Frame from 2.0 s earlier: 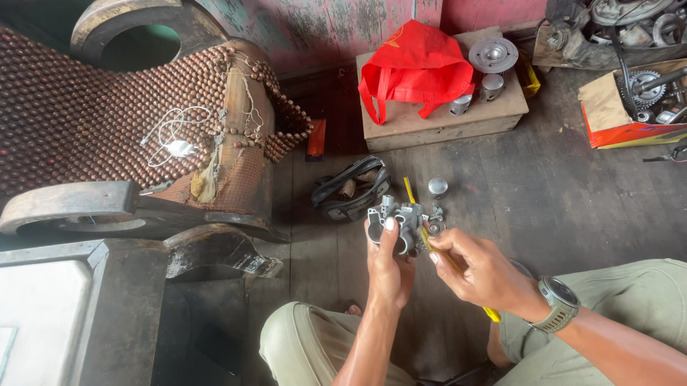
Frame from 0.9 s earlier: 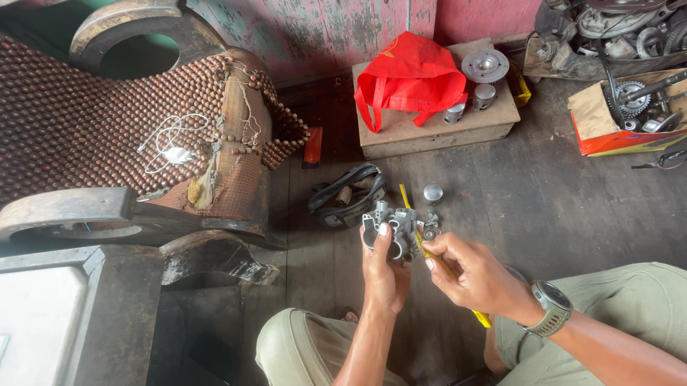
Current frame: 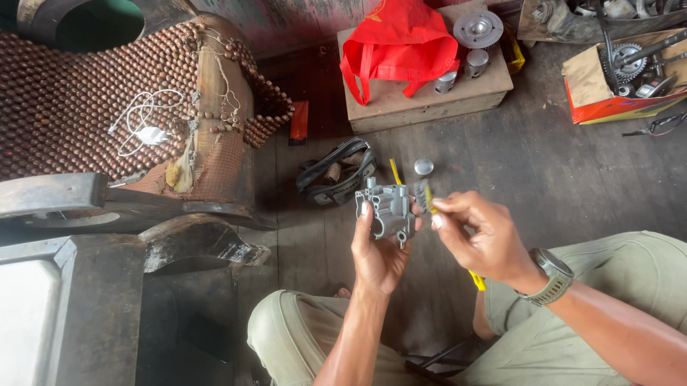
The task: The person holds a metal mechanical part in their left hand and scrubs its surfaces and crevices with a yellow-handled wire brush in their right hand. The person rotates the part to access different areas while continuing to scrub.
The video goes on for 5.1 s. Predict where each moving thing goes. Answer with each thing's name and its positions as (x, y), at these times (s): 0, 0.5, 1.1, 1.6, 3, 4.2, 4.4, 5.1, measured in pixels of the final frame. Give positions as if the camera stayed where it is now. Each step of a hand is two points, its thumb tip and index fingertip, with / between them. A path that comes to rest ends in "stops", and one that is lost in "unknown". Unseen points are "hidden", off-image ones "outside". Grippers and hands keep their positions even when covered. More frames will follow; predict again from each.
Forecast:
yellow-handled wire brush: (452, 237) (443, 249) (449, 243) (450, 243) (445, 245) (439, 251) (440, 246) (441, 244)
left hand: (368, 203)/(399, 198) (372, 203)/(395, 198) (369, 201)/(379, 195) (373, 205)/(383, 198) (367, 203)/(381, 193) (368, 206)/(367, 186) (375, 210)/(377, 198) (379, 206)/(380, 199)
right hand: (437, 218)/(433, 209) (424, 236)/(424, 241) (426, 232)/(429, 244) (427, 231)/(432, 245) (424, 235)/(424, 241) (425, 235)/(424, 235) (426, 228)/(426, 227) (428, 227)/(425, 224)

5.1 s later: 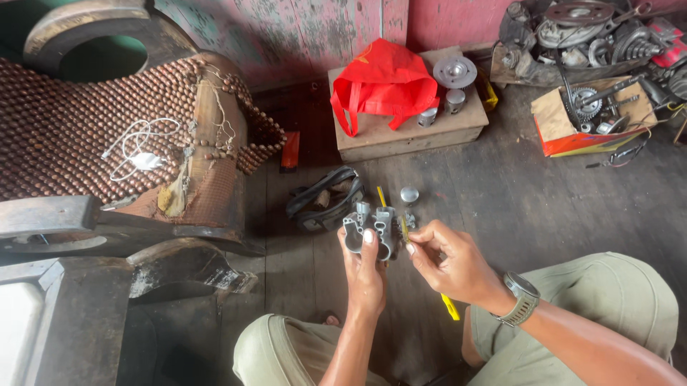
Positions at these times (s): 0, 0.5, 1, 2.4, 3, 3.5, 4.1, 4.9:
gray metal carburetor body: (369, 232) (370, 232) (372, 233) (371, 228) (381, 232) (384, 238) (398, 238) (402, 243)
yellow-handled wire brush: (426, 266) (425, 265) (431, 260) (447, 228) (456, 209) (477, 194) (469, 205) (467, 202)
left hand: (367, 229)/(368, 222) (370, 233)/(367, 226) (372, 235)/(369, 226) (384, 245)/(356, 210) (400, 252)/(368, 212) (397, 264)/(368, 212) (420, 262)/(387, 222) (428, 263)/(395, 220)
right hand: (413, 249)/(411, 246) (411, 247)/(410, 245) (415, 243)/(415, 242) (435, 218)/(435, 203) (434, 214)/(431, 210) (453, 203)/(448, 202) (442, 221)/(435, 220) (434, 221)/(443, 221)

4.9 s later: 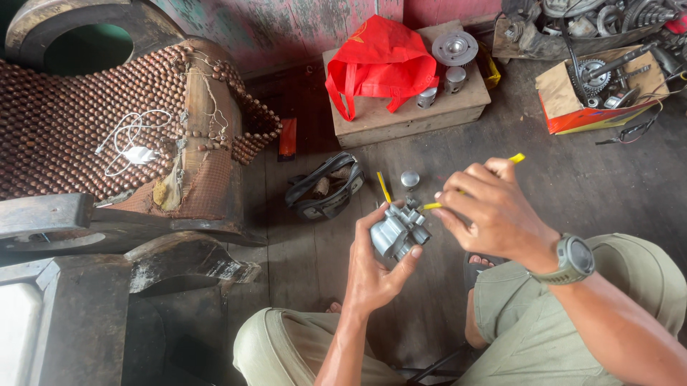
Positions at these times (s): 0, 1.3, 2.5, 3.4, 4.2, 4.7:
gray metal carburetor body: (398, 232) (399, 234) (362, 218) (380, 219) (389, 227) (400, 229)
yellow-handled wire brush: (466, 188) (464, 196) (459, 184) (479, 180) (472, 237) (444, 247)
left hand: (425, 252)/(391, 208) (423, 250)/(388, 213) (370, 223)/(352, 198) (355, 221)/(369, 192) (354, 211)/(397, 204) (376, 212)/(405, 209)
right hand: (432, 208)/(441, 207) (428, 212)/(437, 218) (451, 193)/(445, 162) (463, 184)/(451, 176) (446, 236)/(457, 231) (427, 251)/(420, 244)

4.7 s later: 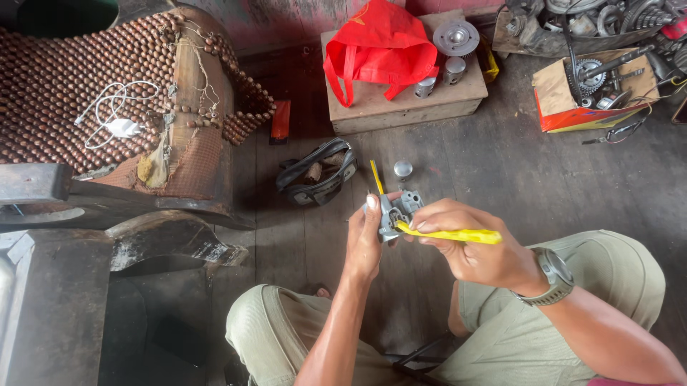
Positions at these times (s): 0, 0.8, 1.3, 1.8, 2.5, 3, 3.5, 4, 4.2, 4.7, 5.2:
gray metal carburetor body: (395, 216) (397, 217) (399, 220) (400, 220) (400, 219) (398, 220) (387, 217) (385, 216) (385, 216) (376, 211) (379, 209)
yellow-handled wire brush: (442, 234) (448, 224) (451, 225) (450, 228) (444, 235) (515, 192) (514, 193) (485, 207) (483, 201) (495, 185) (482, 182)
left hand: (373, 198)/(401, 197) (375, 197)/(406, 203) (377, 199)/(412, 210) (380, 200)/(412, 211) (378, 200)/(410, 211) (371, 200)/(412, 212) (354, 198)/(402, 204) (349, 195)/(400, 203) (351, 197)/(401, 205) (338, 199)/(395, 201) (345, 198)/(399, 200)
right hand: (425, 238)/(419, 230) (430, 227)/(426, 222) (433, 228)/(428, 225) (433, 227)/(426, 226) (426, 234)/(424, 233) (491, 192)/(510, 184) (489, 194)/(510, 185) (464, 211)/(480, 201) (457, 203)/(475, 195) (471, 183)/(490, 175) (461, 184)/(477, 174)

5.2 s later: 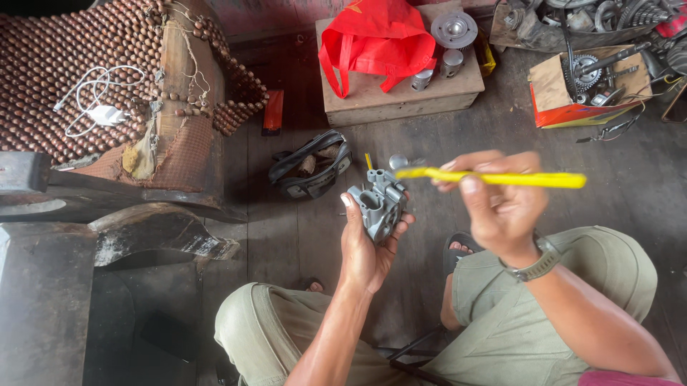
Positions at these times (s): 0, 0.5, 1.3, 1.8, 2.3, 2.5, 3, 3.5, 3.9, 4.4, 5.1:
yellow-handled wire brush: (486, 178) (486, 182) (471, 170) (445, 171) (456, 175) (457, 175) (450, 183) (465, 179) (471, 175) (457, 180) (457, 179)
left hand: (343, 193)/(398, 195) (345, 194)/(395, 195) (339, 196)/(395, 192) (339, 198)/(392, 195) (347, 197)/(395, 191) (347, 198)/(393, 190) (346, 195)/(393, 189) (351, 195)/(395, 193) (355, 198)/(390, 188) (355, 199)/(385, 181) (349, 197)/(379, 182)
right hand: (464, 180)/(482, 169) (462, 185)/(477, 176) (460, 187)/(460, 169) (448, 187)/(434, 178) (439, 174)/(437, 160) (440, 173)/(439, 163) (434, 179)/(434, 175) (440, 179)/(442, 185) (444, 179)/(449, 186) (436, 184)/(441, 186) (435, 186)/(439, 187)

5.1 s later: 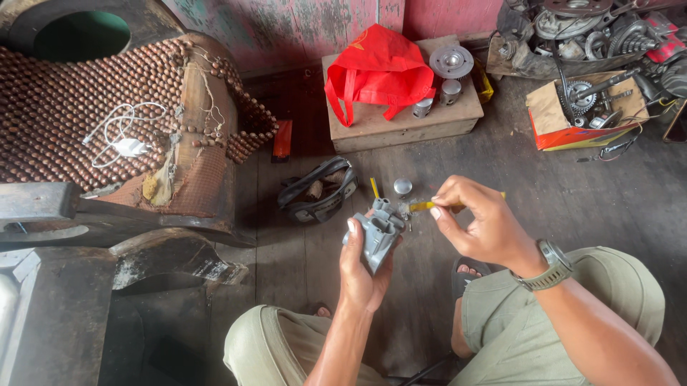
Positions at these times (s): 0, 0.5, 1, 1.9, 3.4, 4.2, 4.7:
gray metal carburetor body: (377, 234) (377, 235) (386, 240) (372, 232) (363, 161) (374, 187) (375, 192)
yellow-handled wire brush: (453, 202) (445, 209) (437, 218) (439, 194) (441, 114) (439, 142) (444, 139)
left hand: (352, 220)/(381, 206) (352, 220)/(383, 209) (361, 223)/(391, 212) (343, 216)/(381, 210) (333, 137)/(364, 138) (359, 164)/(375, 158) (368, 176)/(377, 171)
right hand: (433, 208)/(436, 210) (430, 212)/(432, 215) (422, 222)/(422, 225) (420, 201)/(422, 194) (421, 121)/(419, 106) (421, 148)/(418, 142) (424, 148)/(420, 144)

